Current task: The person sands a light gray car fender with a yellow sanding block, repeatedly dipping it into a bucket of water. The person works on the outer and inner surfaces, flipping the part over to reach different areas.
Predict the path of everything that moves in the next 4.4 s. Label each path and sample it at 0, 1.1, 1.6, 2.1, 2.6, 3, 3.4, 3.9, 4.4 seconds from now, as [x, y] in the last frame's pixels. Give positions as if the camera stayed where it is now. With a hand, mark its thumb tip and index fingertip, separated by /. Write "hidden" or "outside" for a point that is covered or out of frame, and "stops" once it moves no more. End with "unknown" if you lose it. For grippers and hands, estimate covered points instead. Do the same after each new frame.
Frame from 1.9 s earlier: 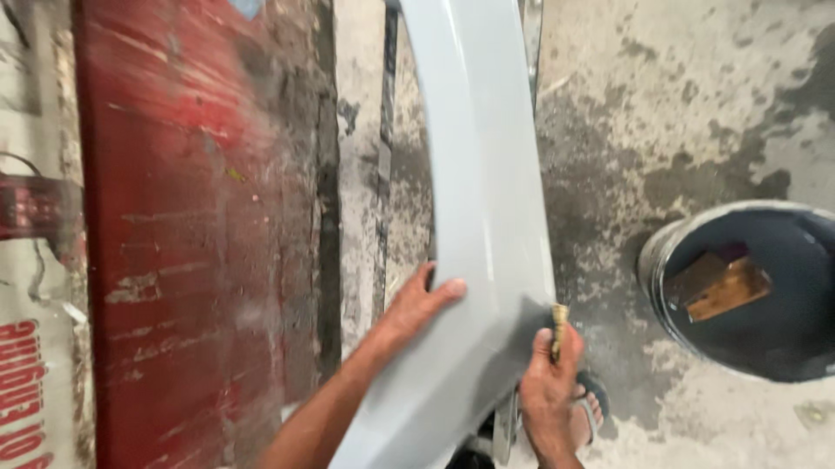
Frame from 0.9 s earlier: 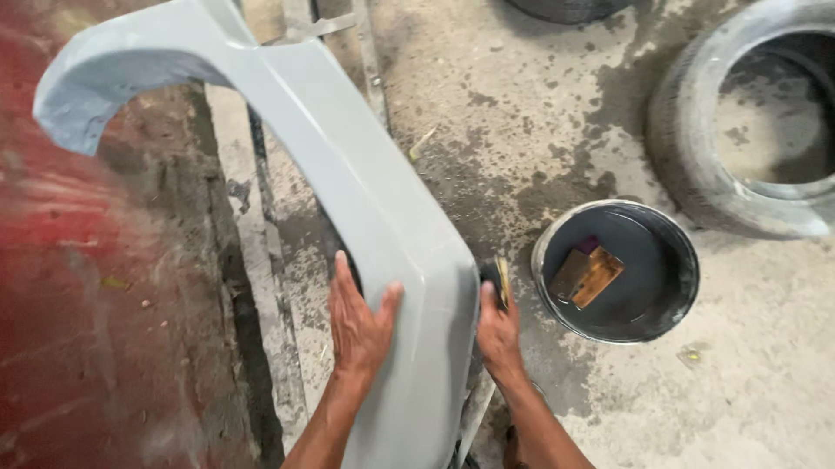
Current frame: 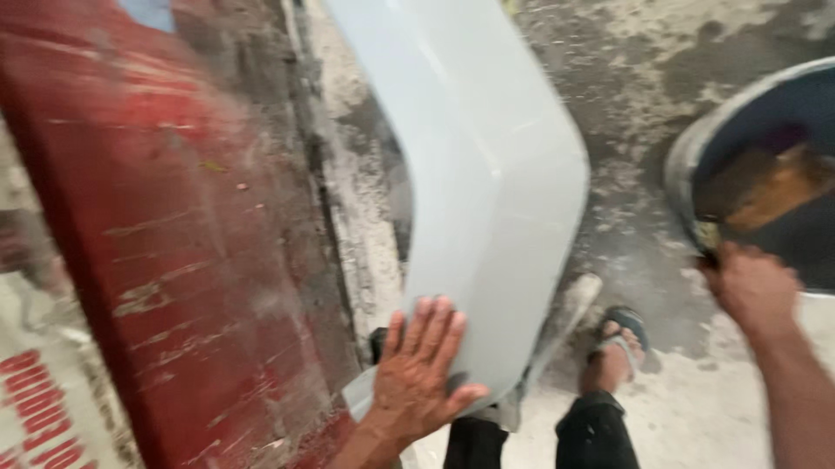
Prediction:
light gray car fender: [489, 163] [482, 136] [459, 154] [463, 162] [497, 155] [502, 172] [514, 216] [493, 258] [485, 294]
yellow sanding block with black sandpaper: [708, 238] hidden hidden [618, 367] [520, 353] [567, 408] [562, 417] [534, 412] [519, 408]
black bucket of water: [770, 182] hidden hidden [672, 362] stops
left hand: [480, 390]/[453, 317] [470, 351]/[451, 289] [438, 350]/[411, 292] [427, 339]/[422, 292] [487, 339]/[474, 278] [498, 293]/[457, 239] [427, 396]/[419, 361] [454, 373]/[466, 315] [382, 394]/[400, 356]

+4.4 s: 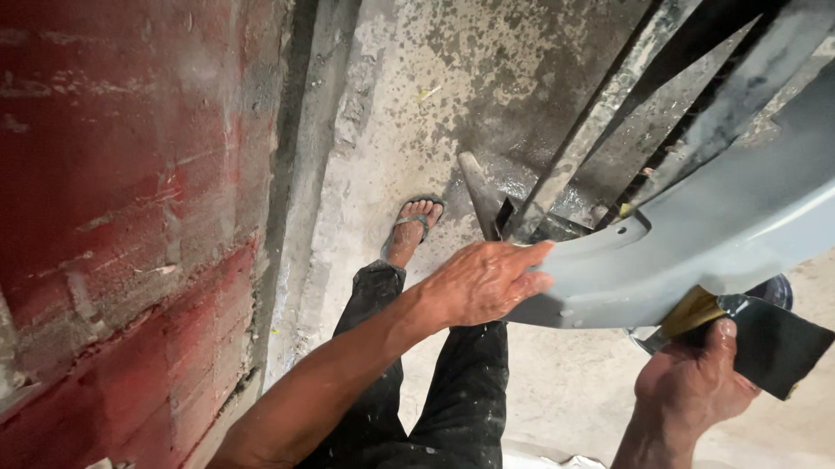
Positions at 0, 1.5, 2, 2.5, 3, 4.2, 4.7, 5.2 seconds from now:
light gray car fender: [744, 221] outside outside outside outside outside [833, 141] outside
yellow sanding block with black sandpaper: [746, 339] [703, 226] [761, 203] outside outside [740, 201] [661, 218] [670, 250]
left hand: [548, 282]/[547, 242] [682, 258]/[715, 203] [774, 206]/[794, 160] [825, 111]/[834, 55] [819, 121]/[829, 71] [721, 222]/[752, 185] [670, 228]/[688, 193] [626, 281]/[668, 248]
right hand: [718, 322]/[766, 306] [809, 210]/outside [790, 208]/outside [790, 212]/outside [783, 213]/outside [795, 207]/outside [792, 210]/outside [812, 217]/outside

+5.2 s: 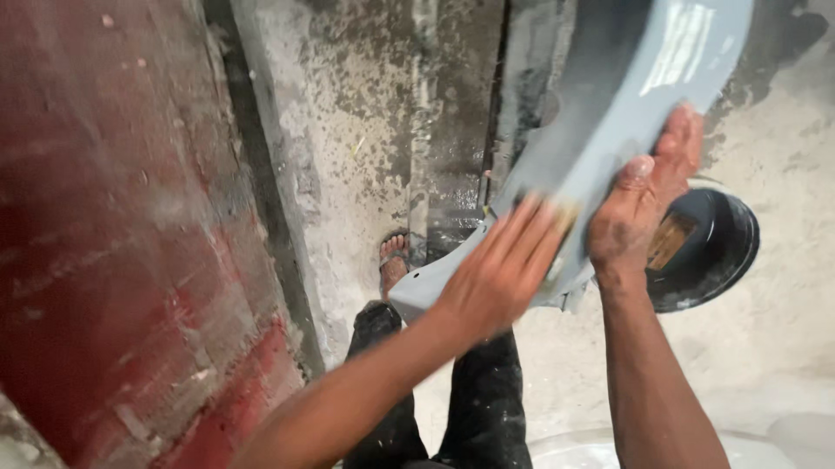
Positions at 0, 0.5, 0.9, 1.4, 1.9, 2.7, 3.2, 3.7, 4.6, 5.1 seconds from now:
light gray car fender: [652, 78] [658, 75] [653, 64] [658, 36] [646, 79] [619, 122] [613, 152] [601, 142] [579, 125] [580, 134]
yellow sanding block with black sandpaper: [555, 228] [577, 158] [508, 243] [497, 189] [554, 269] [484, 249] [498, 238] [506, 262] [445, 292] [484, 243]
left hand: [531, 268]/[550, 227] [535, 199]/[564, 154] [477, 271]/[510, 235] [520, 190]/[514, 138] [589, 286]/[584, 234] [608, 101]/[551, 12] [622, 84]/[582, 5] unknown
right hand: [645, 161]/[676, 113] [633, 154]/[659, 109] [605, 151]/[641, 111] [592, 145]/[638, 103] [514, 261]/[551, 224] [476, 272]/[505, 237] [480, 276]/[523, 239] [493, 255]/[548, 221] [458, 282]/[481, 242] [479, 238]/[526, 203]

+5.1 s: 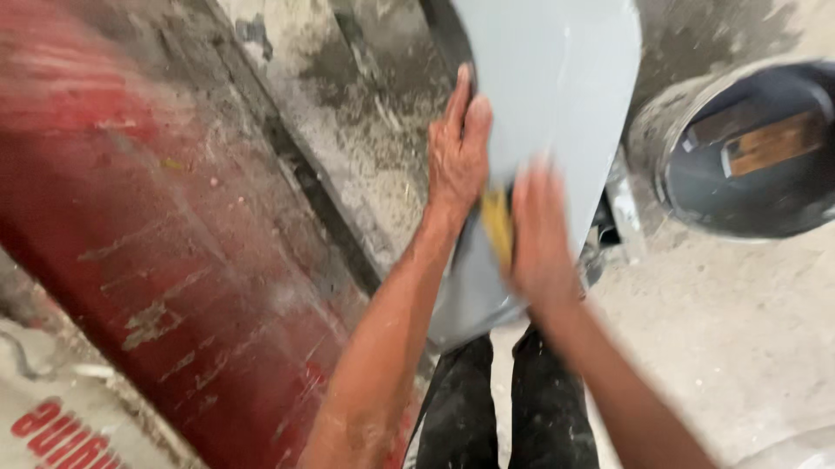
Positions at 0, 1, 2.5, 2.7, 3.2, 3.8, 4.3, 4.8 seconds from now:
light gray car fender: [551, 85] [551, 100] [544, 80] [541, 80] [527, 73] [524, 82] stops
yellow sanding block with black sandpaper: [502, 224] [488, 58] [533, 224] [538, 174] [512, 189] [528, 232] [552, 136] [551, 190]
left hand: [484, 104]/[466, 70] [478, 104]/[480, 78] [480, 107]/[461, 74] [502, 102]/[453, 70] [497, 103]/[436, 78] [491, 107]/[430, 89] stops
right hand: [500, 222]/[522, 170] [516, 102]/[506, 34] [525, 224]/[541, 172] [525, 193]/[564, 147] [516, 183]/[546, 134] [522, 201]/[562, 152] [540, 167]/[576, 127] [548, 174]/[584, 126]

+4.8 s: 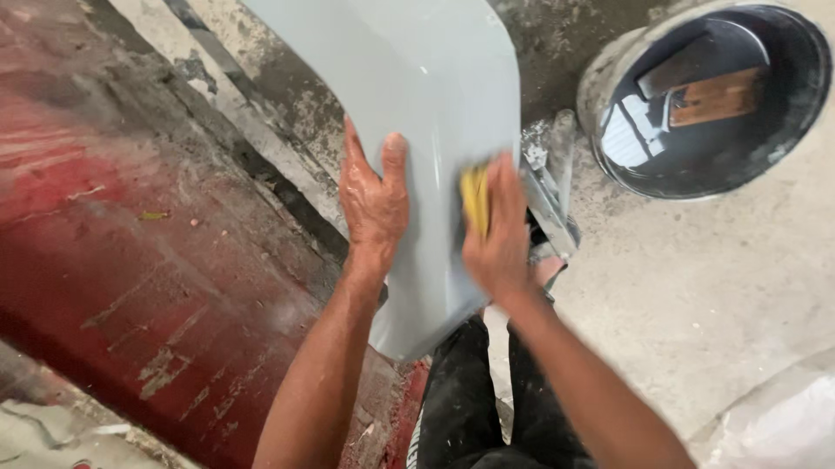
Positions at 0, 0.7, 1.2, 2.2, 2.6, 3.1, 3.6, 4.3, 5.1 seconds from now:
light gray car fender: [428, 98] [429, 100] [431, 99] [433, 110] [434, 111] [437, 112] [429, 99] stops
yellow sanding block with black sandpaper: [476, 198] [483, 201] [475, 277] [468, 202] [468, 286] [455, 270] [432, 186] [470, 218] [486, 62]
right hand: [472, 183]/[493, 132] [473, 173]/[504, 121] [466, 236]/[500, 190] [463, 206]/[496, 161] [465, 261]/[494, 216] [441, 248]/[464, 199] [445, 203]/[450, 146] [470, 200]/[489, 154] [480, 94]/[496, 44]

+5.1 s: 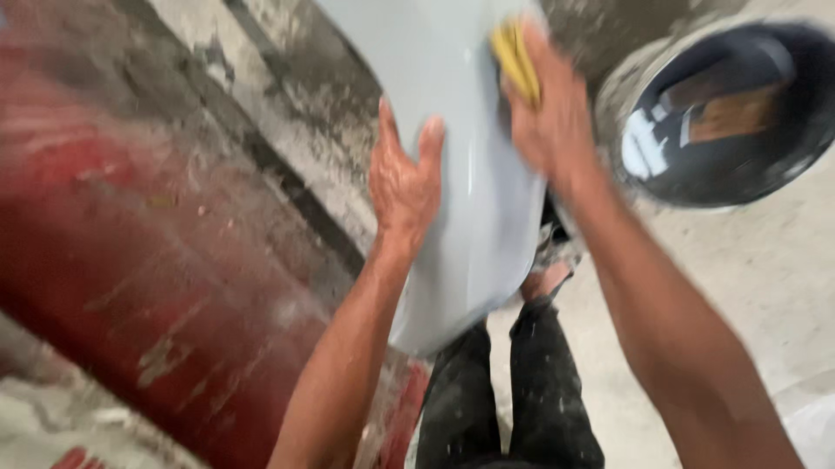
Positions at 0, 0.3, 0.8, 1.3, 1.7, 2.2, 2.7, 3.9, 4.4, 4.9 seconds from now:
light gray car fender: [457, 98] [455, 93] [445, 88] [444, 85] [447, 92] [442, 90] [455, 105] [439, 160] [435, 172] [423, 171]
yellow sanding block with black sandpaper: [515, 60] [500, 5] [479, 80] [474, 70] [491, 41] [476, 62] [484, 196] [444, 341] [458, 326] [463, 306]
left hand: [439, 122]/[378, 102] [441, 127]/[381, 106] [442, 129]/[382, 108] [434, 131]/[376, 114] [429, 130]/[374, 110] [422, 126]/[375, 101] [415, 121]/[362, 105] [378, 105]/[324, 73] [371, 99]/[324, 69] [346, 84]/[314, 55]
right hand: [507, 92]/[526, 42] [492, 51]/[502, 12] [482, 90]/[470, 27] [472, 87]/[472, 36] [486, 85]/[499, 33] [483, 114]/[505, 74] [476, 216]/[512, 177] [442, 322]/[474, 299] [457, 326]/[488, 287] [469, 297]/[496, 267]

